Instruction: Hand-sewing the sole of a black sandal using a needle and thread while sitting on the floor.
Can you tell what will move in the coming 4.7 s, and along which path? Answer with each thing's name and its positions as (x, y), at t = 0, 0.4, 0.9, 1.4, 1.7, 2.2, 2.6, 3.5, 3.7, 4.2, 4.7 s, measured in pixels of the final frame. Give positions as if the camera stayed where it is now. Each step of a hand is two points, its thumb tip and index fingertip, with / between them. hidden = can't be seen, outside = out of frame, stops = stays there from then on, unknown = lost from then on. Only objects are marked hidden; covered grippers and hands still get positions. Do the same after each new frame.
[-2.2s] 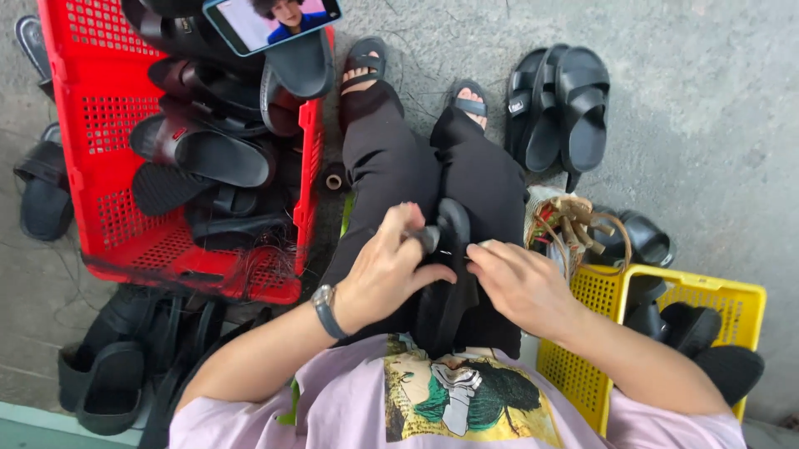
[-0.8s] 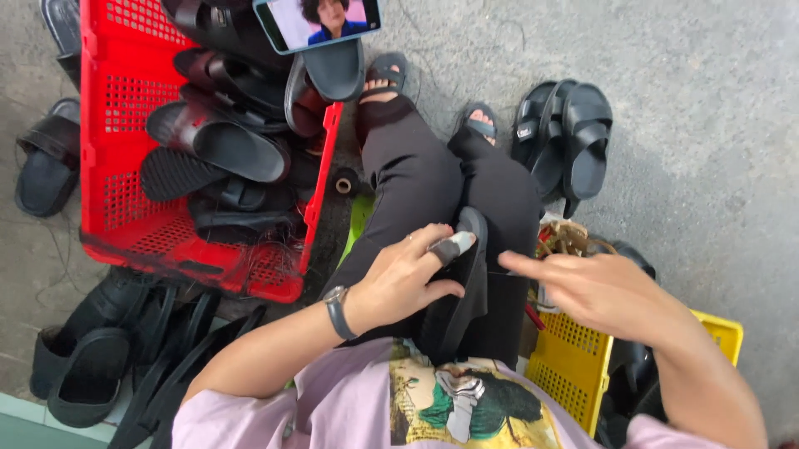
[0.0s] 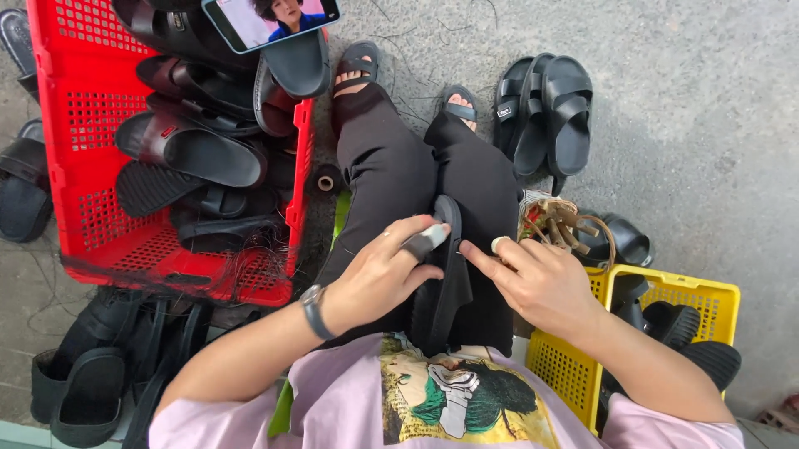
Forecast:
wooden-handled sewing awl: (497, 253) (468, 252) (488, 254) (466, 253) (487, 256) (491, 268) (514, 270) (509, 248) (506, 250) (468, 249) (506, 254)
left hand: (445, 266)/(433, 235) (447, 266)/(431, 228) (423, 282)/(436, 266) (426, 265)/(423, 232) (432, 271)/(429, 242) (459, 279)/(444, 290) (455, 285)/(409, 269) (432, 231)/(420, 204) (448, 262)/(432, 224) (455, 273)/(423, 258) (449, 266)/(442, 252)
right hand: (495, 267)/(463, 246) (477, 266)/(462, 247) (485, 262)/(456, 247) (478, 271)/(450, 250) (490, 270)/(460, 249) (503, 284)/(485, 268) (514, 280)/(513, 232) (499, 257)/(465, 240) (500, 257)/(465, 240) (478, 259)/(469, 239) (499, 270)/(481, 250)

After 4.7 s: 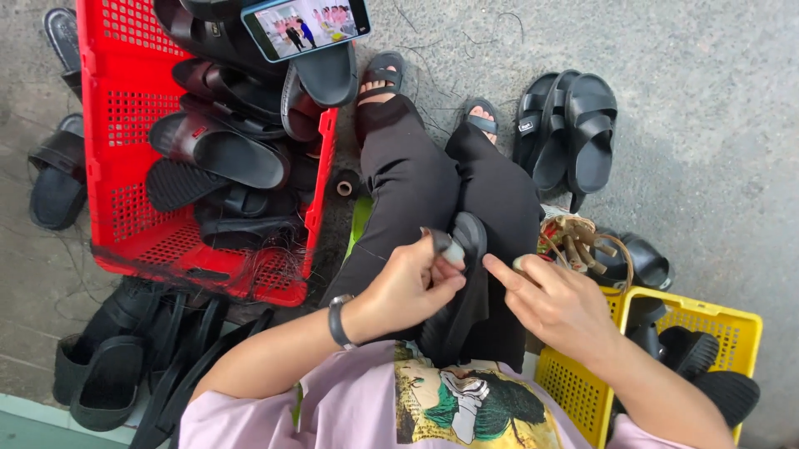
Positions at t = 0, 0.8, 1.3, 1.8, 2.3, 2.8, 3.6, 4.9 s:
wooden-handled sewing awl: (519, 271) (596, 279) (662, 308) (509, 278) (527, 315) (516, 262) hidden hidden
black sewing thread: hidden (517, 290) hidden hidden hidden hidden hidden (385, 242)
left hand: (462, 279)/(455, 265) (486, 283)/(467, 293) (470, 295)/(442, 284) (458, 259)/(474, 277) (440, 233)/(464, 249) (356, 130)/(336, 139) (469, 272)/(452, 240) (474, 272)/(453, 283)
right hand: (512, 286)/(494, 266) (612, 284)/(597, 267) (625, 311)/(628, 296) (512, 272)/(477, 259) (510, 295)/(494, 285) (512, 275)/(489, 249) (494, 266)/(472, 249) (558, 301)/(507, 280)

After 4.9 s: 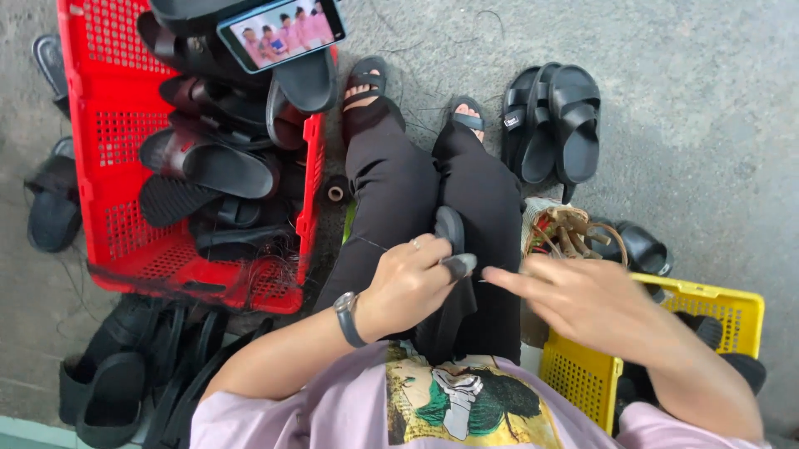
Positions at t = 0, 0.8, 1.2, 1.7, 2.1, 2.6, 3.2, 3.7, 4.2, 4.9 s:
black sandal with ribbed sole: (447, 289) (444, 305) (437, 321) (445, 234) (450, 287) (456, 277) (447, 287) (446, 285) (445, 287) (438, 293)
wooden-handled sewing awl: hidden (513, 284) (517, 281) (508, 281) (499, 281) (507, 255) (502, 260) (467, 255) (471, 256) (476, 262)
black sewing thread: (370, 242) (472, 269) (482, 276) (386, 252) hidden hidden hidden hidden hidden hidden
left hand: (459, 266)/(438, 278) (458, 268)/(442, 280) (473, 270)/(450, 268) (507, 346)/(496, 291) (455, 284)/(418, 268) (480, 105)/(475, 163) (448, 272)/(447, 221) (461, 272)/(436, 244) (461, 273)/(434, 246) (428, 262)/(437, 255)
right hand: (544, 289)/(492, 272) (484, 282)/(477, 275) (496, 283)/(494, 276) (539, 297)/(529, 294) (485, 280)/(480, 253) (480, 253)/(468, 247) (497, 271)/(464, 251) (503, 279)/(470, 249) (506, 278)/(473, 249) (475, 269)/(471, 252)

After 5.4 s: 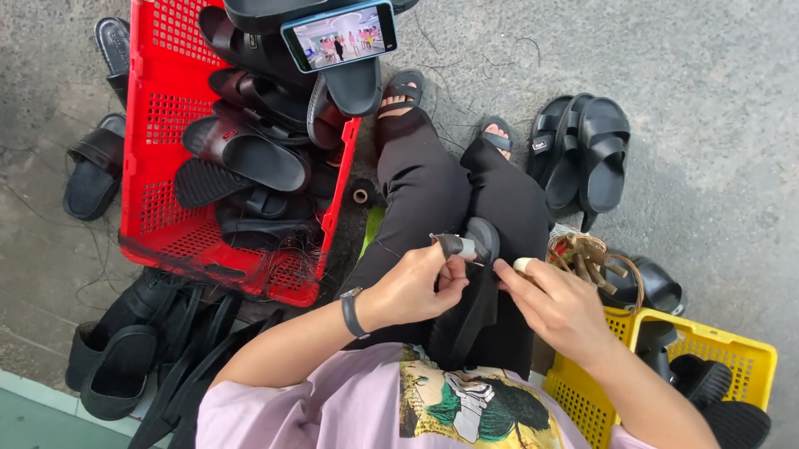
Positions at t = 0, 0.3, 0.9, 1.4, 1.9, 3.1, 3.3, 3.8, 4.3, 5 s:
wooden-handled sewing awl: (509, 271) (518, 280) (537, 299) (491, 318) (512, 276) (541, 309) (601, 301) (541, 341) hidden hidden
red thread snips: hidden (550, 326) (550, 326) (550, 326) (550, 326) (550, 326) (552, 326) (558, 327) (564, 327) (509, 270)
black sewing thread: (402, 249) (512, 276) (507, 286) (509, 269) hidden (497, 279) (528, 276) (550, 279) (534, 294) (505, 277)
left hand: (468, 280)/(462, 276) (485, 296)/(488, 244) (480, 295)/(482, 248) (479, 292)/(487, 248) (474, 280)/(479, 254) (463, 286)/(432, 262) (433, 255)/(422, 234) (512, 276)/(499, 274) (510, 274)/(494, 272) (511, 264)/(514, 263)
right hand: (512, 285)/(501, 267) (575, 314)/(536, 280) (505, 309)/(513, 285) (497, 315)/(483, 313) (505, 276)/(502, 274) (526, 298)/(525, 313) (575, 286)/(571, 283) (538, 304)/(544, 296) (558, 341)/(560, 321) (500, 276)/(512, 253)

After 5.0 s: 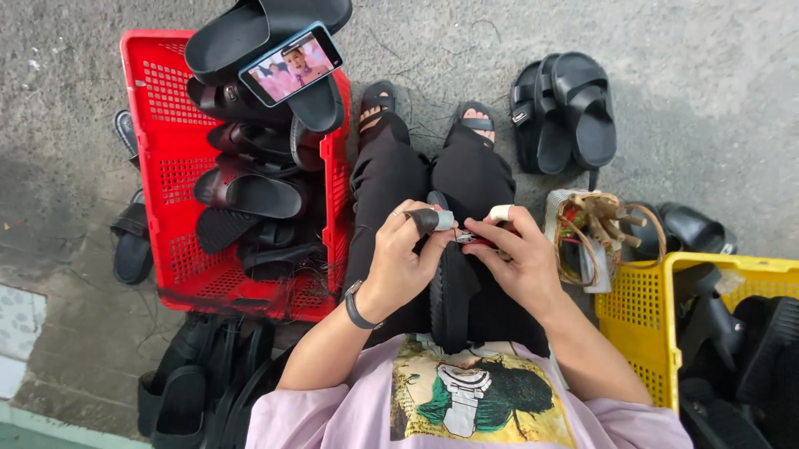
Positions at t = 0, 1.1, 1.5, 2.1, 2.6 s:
black sandal with ribbed sole: (449, 279) (449, 279) (456, 269) (439, 265) (433, 248)
red thread snips: (469, 236) (448, 237) (574, 213) (549, 274) (542, 264)
black sewing thread: (452, 239) (438, 264) hidden hidden hidden
left hand: (456, 226)/(455, 224) (420, 258)/(403, 270) (479, 341)/(435, 251) (475, 329)/(437, 251) (461, 304)/(420, 234)
right hand: (466, 244)/(469, 219) (474, 240)/(464, 227) (576, 230)/(580, 203) (546, 283)/(545, 282) (540, 277)/(541, 271)

